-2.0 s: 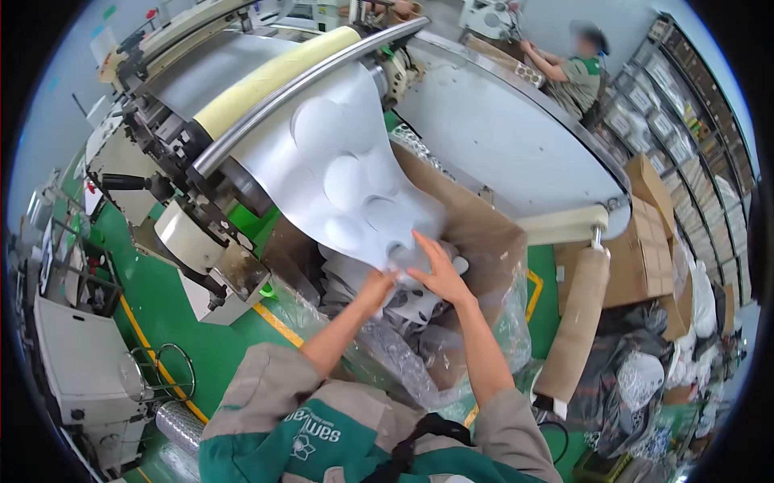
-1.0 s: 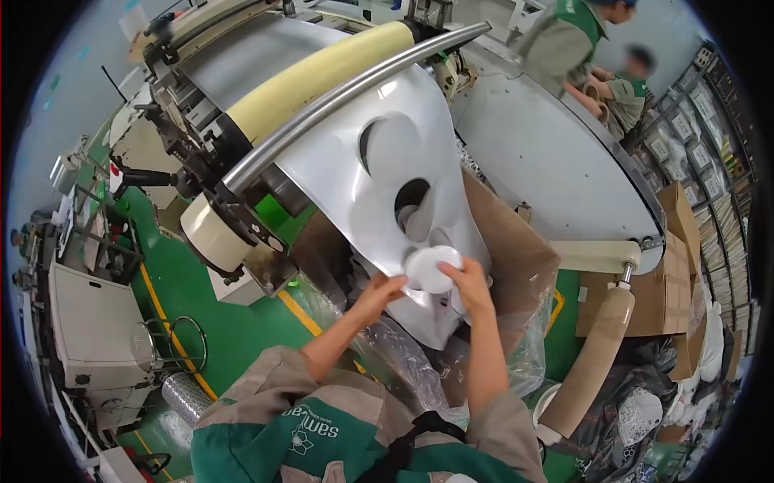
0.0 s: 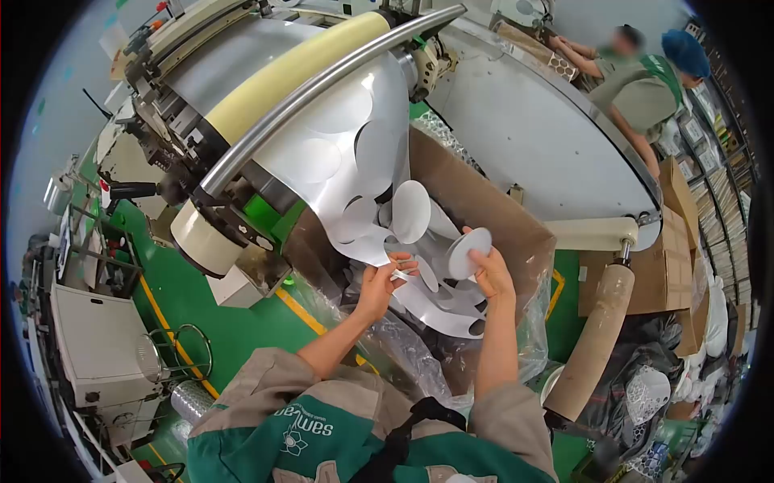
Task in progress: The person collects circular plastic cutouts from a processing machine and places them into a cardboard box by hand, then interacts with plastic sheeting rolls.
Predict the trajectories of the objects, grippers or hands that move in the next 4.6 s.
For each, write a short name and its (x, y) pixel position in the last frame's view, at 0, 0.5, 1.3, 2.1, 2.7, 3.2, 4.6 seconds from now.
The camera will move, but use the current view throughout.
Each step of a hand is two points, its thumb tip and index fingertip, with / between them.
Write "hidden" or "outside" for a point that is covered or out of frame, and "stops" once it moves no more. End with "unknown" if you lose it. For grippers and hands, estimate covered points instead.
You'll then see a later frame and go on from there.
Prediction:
silver perforated plastic sheet: (363, 199) (377, 216) (360, 195) (414, 199) (419, 207) (396, 205) (376, 209)
stack of white plastic discs: (469, 254) (464, 312) (486, 225) (419, 300) (494, 308) (478, 300) (474, 259)
left hand: (392, 264)/(401, 264) (379, 255)/(358, 242) (357, 231)/(361, 231) (425, 240)/(428, 238) (432, 233)/(434, 231) (418, 225)/(423, 221) (369, 231)/(369, 228)
right hand: (471, 253)/(466, 232) (469, 304)/(465, 304) (502, 223)/(503, 213) (427, 294)/(421, 282) (502, 303)/(498, 295) (487, 299)/(480, 293) (480, 264)/(475, 256)

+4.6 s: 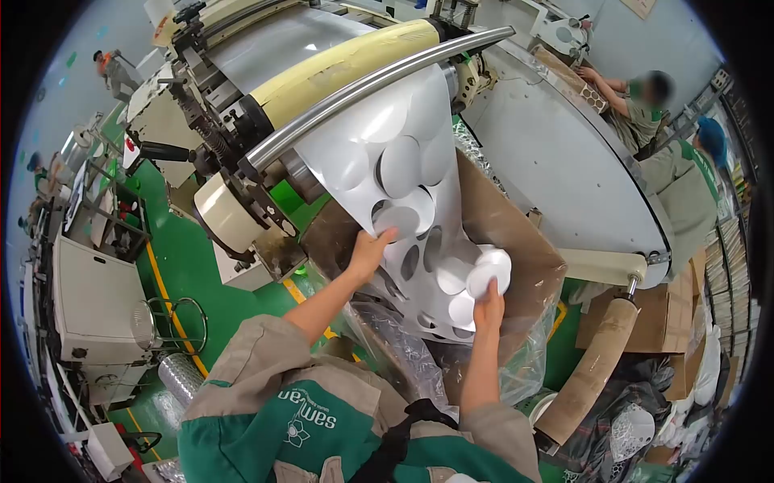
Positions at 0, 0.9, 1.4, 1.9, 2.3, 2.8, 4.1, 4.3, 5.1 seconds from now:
silver perforated plastic sheet: (405, 211) (387, 176) (392, 178) (367, 199) (383, 203) (388, 199) stops
stack of white plastic discs: (489, 274) (451, 177) (420, 208) (391, 161) (420, 322) (456, 309) (460, 317) (459, 317) (470, 313)
left hand: (395, 232)/(394, 229) (334, 164)/(340, 160) (367, 194)/(372, 193) (354, 183)/(362, 170) (393, 235)/(403, 249) (374, 258)/(374, 252) (168, 153)/(147, 157) (165, 155)/(147, 161) (434, 304)/(462, 318)
right hand: (494, 280)/(490, 272) (460, 177)/(456, 164) (427, 206)/(432, 192) (400, 154)/(399, 145) (426, 317)/(422, 313) (455, 306)/(462, 301) (461, 322)/(472, 315) (462, 321)/(472, 316) (477, 318)/(488, 309)

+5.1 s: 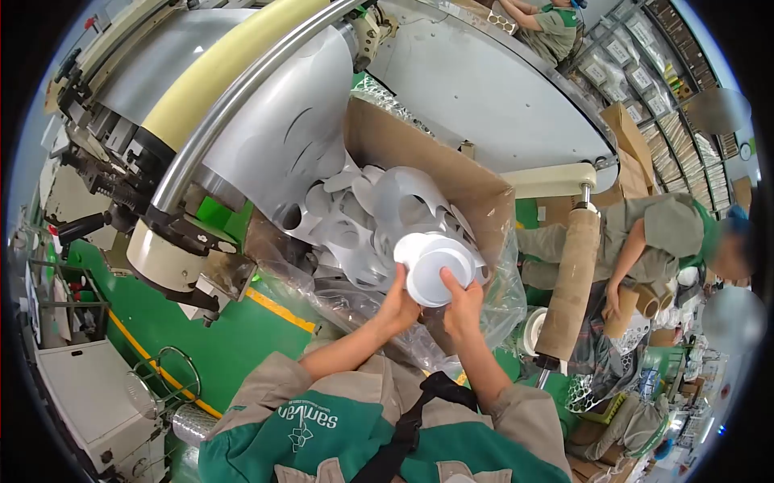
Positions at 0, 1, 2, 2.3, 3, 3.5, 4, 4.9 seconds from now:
silver perforated plastic sheet: (314, 181) (362, 200) (365, 152) (364, 168) (363, 193) (334, 207) (355, 195) (402, 193)
stack of white plastic discs: (435, 267) (497, 243) (470, 280) (490, 254) (529, 200) (463, 294) (477, 248) (472, 249)
left hand: (396, 269)/(429, 273) (330, 191)/(345, 182) outside unknown
right hand: (444, 271)/(451, 258) (504, 244)/(506, 233) (480, 276)/(477, 246) unknown

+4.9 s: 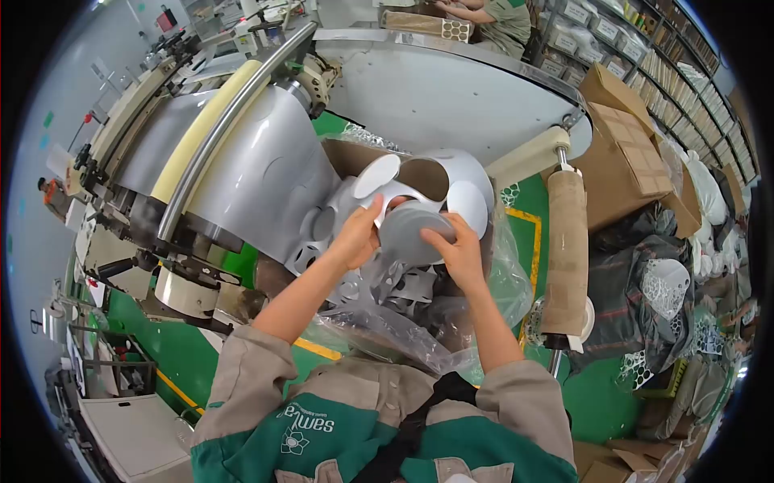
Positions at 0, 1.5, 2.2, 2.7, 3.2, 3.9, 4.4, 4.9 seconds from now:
silver perforated plastic sheet: (351, 205) (367, 193) (352, 211) (340, 266) stops
stack of white plastic discs: (415, 235) (398, 226) (453, 296) outside hidden hidden hidden hidden
blue plastic basket: hidden hidden hidden (414, 475) (414, 475) (418, 463) (449, 394) (450, 387)
clear plastic bag of discs: hidden hidden hidden outside outside outside (433, 418) (431, 413)
left hand: (380, 196)/(399, 199) (353, 97)/(379, 105) (310, 112)/(329, 103) (406, 365)/(402, 344) outside (397, 443)/(397, 443) (416, 381)/(417, 378) (423, 438)/(419, 426)
right hand: (426, 237)/(433, 219) (410, 219)/(398, 205) (464, 306)/(465, 284) outside outside outside (414, 449)/(417, 446) (359, 454)/(367, 462)

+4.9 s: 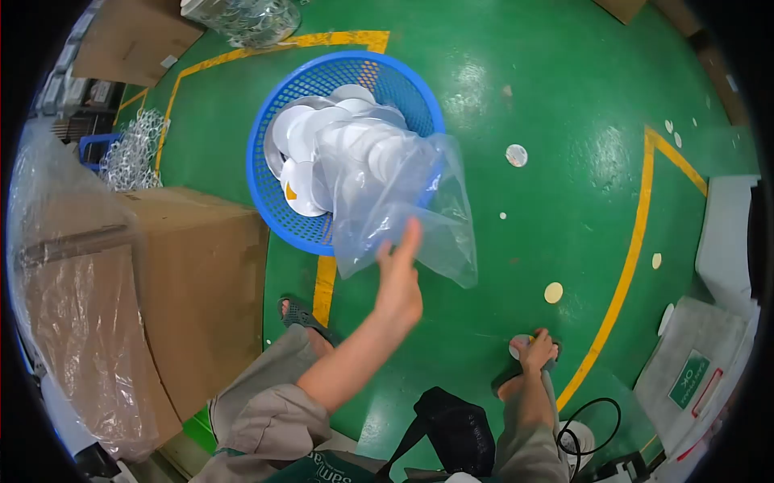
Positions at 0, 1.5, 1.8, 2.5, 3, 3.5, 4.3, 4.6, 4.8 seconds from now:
clear plastic bag of discs: (393, 193) (303, 133) (292, 120) (324, 119) (331, 127) (324, 132) (320, 161) stops
white disc with yellow patch: (521, 347) (290, 70) (290, 70) (290, 70) (290, 70) (290, 70) hidden hidden hidden
left hand: (414, 233)/(392, 236) (230, 229)/(228, 223) (209, 218)/(193, 193) (244, 176)/(253, 179) (272, 217)/(278, 221) (244, 197)/(246, 209) (47, 370)/(73, 338) unknown
right hand: (516, 347)/(540, 331) (349, 105)/(351, 90) (348, 25)/(363, 43) (412, 27)/(418, 29) (446, 44)/(451, 50) (448, 57)/(449, 57) unknown

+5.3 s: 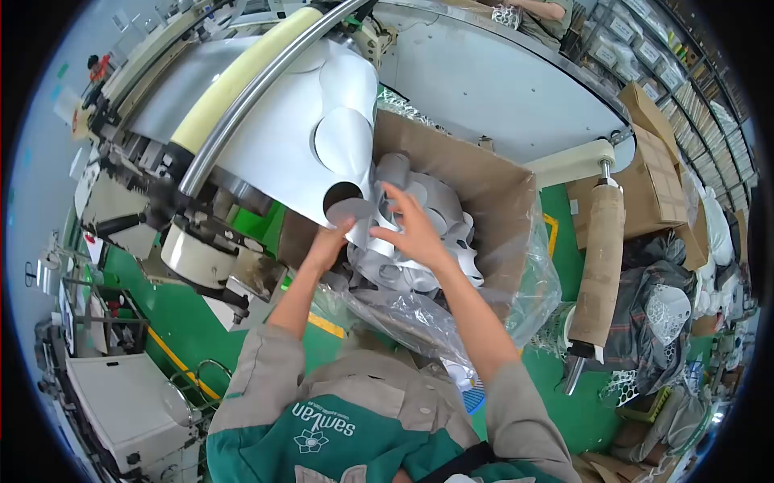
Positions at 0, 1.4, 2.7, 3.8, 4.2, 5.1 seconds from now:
silver perforated plastic sheet: (339, 169) (355, 180) (351, 188) (366, 204) (351, 197) (178, 193)
small stack of white plastic discs: hidden (418, 203) (500, 248) (508, 408) hidden hidden
single white plastic disc: hidden hidden hidden hidden (378, 188) (402, 159)
left hand: (351, 221)/(352, 215) (373, 176)/(388, 181) (373, 195)/(393, 205) (359, 249)/(361, 239) (354, 260)/(338, 244) (143, 288)/(135, 277)
right hand: (378, 226)/(385, 195) (424, 207)/(419, 209) (509, 254)/(512, 255) (513, 414)/(518, 411) (486, 408)/(492, 402) (411, 165)/(404, 166)

